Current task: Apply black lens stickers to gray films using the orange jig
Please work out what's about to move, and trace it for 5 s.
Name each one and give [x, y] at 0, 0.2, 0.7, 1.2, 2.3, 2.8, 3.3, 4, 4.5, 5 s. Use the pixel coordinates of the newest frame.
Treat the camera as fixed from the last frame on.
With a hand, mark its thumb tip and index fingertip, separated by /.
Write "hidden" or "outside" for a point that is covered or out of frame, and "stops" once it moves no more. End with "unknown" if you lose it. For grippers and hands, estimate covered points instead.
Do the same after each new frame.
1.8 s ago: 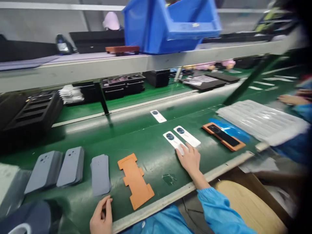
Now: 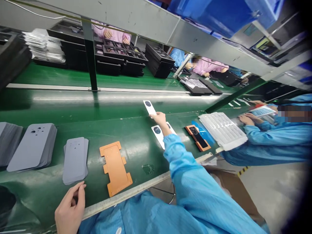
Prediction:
gray and white phone film: [150, 109] [147, 132] [148, 138] stops
round black lens sticker: hidden hidden hidden hidden [52, 203] [30, 221] [92, 180] [111, 155] stops
dark blue sticker roll: [6, 208] [6, 208] [6, 208] [6, 208] outside outside stops
left hand: [82, 187]/[82, 183] [82, 187]/[82, 182] [78, 191]/[82, 185] outside outside outside/[21, 229] [84, 182]/[84, 180] [107, 167]/[107, 159] [109, 165]/[108, 157] [108, 166]/[110, 156]
right hand: [150, 117]/[154, 116] [147, 140]/[155, 134] [141, 147]/[146, 140] [76, 217]/[70, 224] [67, 209]/[54, 209] [65, 210]/[53, 210] [94, 177]/[92, 173] [115, 152]/[113, 149] stops

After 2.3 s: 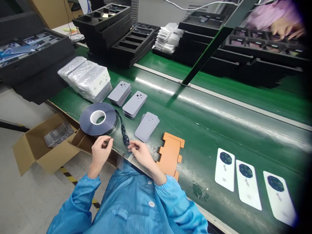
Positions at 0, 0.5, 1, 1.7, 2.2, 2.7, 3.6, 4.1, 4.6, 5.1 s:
gray and white phone film: [147, 127] [147, 127] [147, 127] [147, 127] [147, 127] [147, 127] [148, 124] [173, 143] [176, 154] [173, 155]
round black lens sticker: [126, 140] [119, 138] [154, 148] [172, 145] [172, 145] [172, 145] [173, 145] [173, 145] hidden hidden
dark blue sticker roll: [98, 118] [107, 117] stops
left hand: [113, 140]/[113, 139] [117, 139]/[117, 138] [155, 144]/[153, 144] [168, 150]/[170, 145] [169, 150]/[171, 144] [168, 151]/[174, 146] [143, 130]/[137, 128] [164, 150]/[160, 139] [165, 173]/[175, 161] [164, 172]/[172, 162]
right hand: [132, 150]/[127, 143] [132, 149]/[127, 143] [162, 147]/[158, 144] [180, 145]/[178, 142] [181, 145]/[179, 141] [181, 146]/[176, 141] [189, 152]/[185, 146] [195, 150]/[192, 141] [188, 154]/[189, 140] [173, 153]/[173, 141]

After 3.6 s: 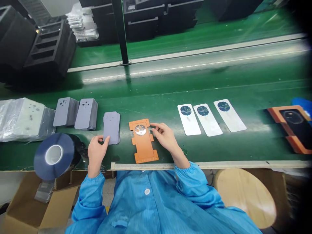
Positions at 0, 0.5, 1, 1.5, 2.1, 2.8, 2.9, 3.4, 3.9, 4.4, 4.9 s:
gray and white phone film: [111, 127] [134, 132] [143, 139] [142, 141] [143, 140] [130, 143] [132, 143] [172, 112] [191, 119] [190, 119] [188, 120]
round black lens sticker: [140, 129] [140, 129] hidden hidden hidden [128, 134] [129, 133] [171, 103] [189, 110] [187, 111] [185, 113]
left hand: [108, 137]/[104, 138] [129, 145]/[122, 137] [145, 160]/[144, 146] [145, 160]/[144, 148] [145, 160]/[143, 147] [127, 146]/[126, 141] [128, 147]/[127, 141] [128, 148]/[127, 143] [128, 150]/[127, 144] [128, 151]/[127, 145] [121, 152]/[123, 147]
right hand: [153, 129]/[150, 125] [151, 128]/[149, 119] [151, 134]/[146, 121] [141, 140]/[137, 129] [144, 139]/[145, 128] [141, 150]/[139, 141] [140, 152]/[139, 140] [181, 120]/[180, 114] [204, 124]/[202, 120] [186, 127]/[200, 120] [182, 126]/[198, 121]

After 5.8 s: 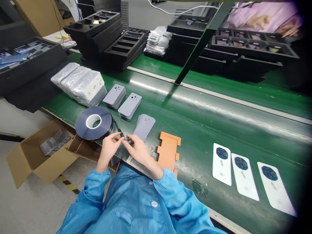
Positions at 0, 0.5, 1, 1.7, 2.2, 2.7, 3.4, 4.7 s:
round black lens sticker: [122, 135] [121, 132] [120, 134] [144, 144] [167, 153] [170, 144] stops
left hand: [124, 138]/[121, 134] [122, 136]/[122, 134] [119, 135]/[120, 136] [140, 142]/[139, 145] [162, 149]/[161, 150] [165, 152]/[166, 144] [167, 151]/[167, 143] [138, 130]/[132, 129]
right hand: [125, 141]/[124, 137] [128, 138]/[122, 137] [129, 139]/[122, 137] [151, 138]/[145, 138] [174, 152]/[171, 150] [177, 143]/[174, 142] [178, 145]/[173, 139] [188, 150]/[183, 145]

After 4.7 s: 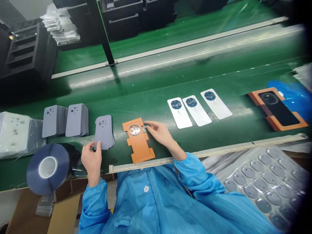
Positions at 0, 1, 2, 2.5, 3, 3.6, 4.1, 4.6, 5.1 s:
gray and white phone film: [104, 132] [138, 139] [136, 141] [132, 143] [121, 146] [109, 92] [104, 80] [106, 82] [110, 92]
round black lens sticker: [135, 129] hidden hidden hidden [117, 136] [106, 87] [106, 75] [108, 77] [108, 87]
left hand: [99, 142]/[95, 143] [141, 160]/[136, 145] [139, 159]/[137, 148] [124, 152]/[126, 147] [120, 147]/[122, 144] [118, 149]/[118, 140] [122, 149]/[124, 143] [122, 148]/[126, 145] [122, 150]/[127, 148]
right hand: [147, 127]/[144, 123] [144, 133]/[139, 121] [133, 142]/[130, 131] [136, 148]/[134, 135] [133, 154]/[130, 144] [115, 96]/[117, 95] [112, 98]/[113, 91] [102, 100]/[105, 92] [109, 108]/[108, 101]

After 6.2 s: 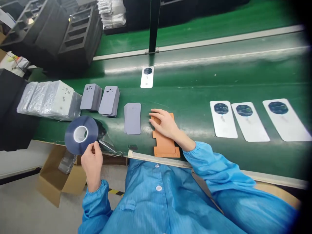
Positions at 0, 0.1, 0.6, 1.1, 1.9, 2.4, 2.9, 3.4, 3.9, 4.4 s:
round black lens sticker: hidden hidden hidden [130, 143] [110, 141] [152, 139] [164, 124] stops
dark blue sticker roll: [80, 134] [80, 134] [88, 138] [86, 136] [80, 133] stops
left hand: [100, 142]/[101, 145] [102, 144]/[101, 146] [133, 153]/[133, 157] [107, 143]/[109, 145] [105, 144]/[105, 144] [147, 136]/[146, 136] [153, 127]/[154, 127] [158, 124]/[154, 128] stops
right hand: [150, 120]/[148, 116] [150, 120]/[148, 116] [132, 148]/[131, 143] [137, 145]/[132, 149] [136, 144]/[131, 144] [157, 137]/[153, 134] [171, 123]/[167, 120] stops

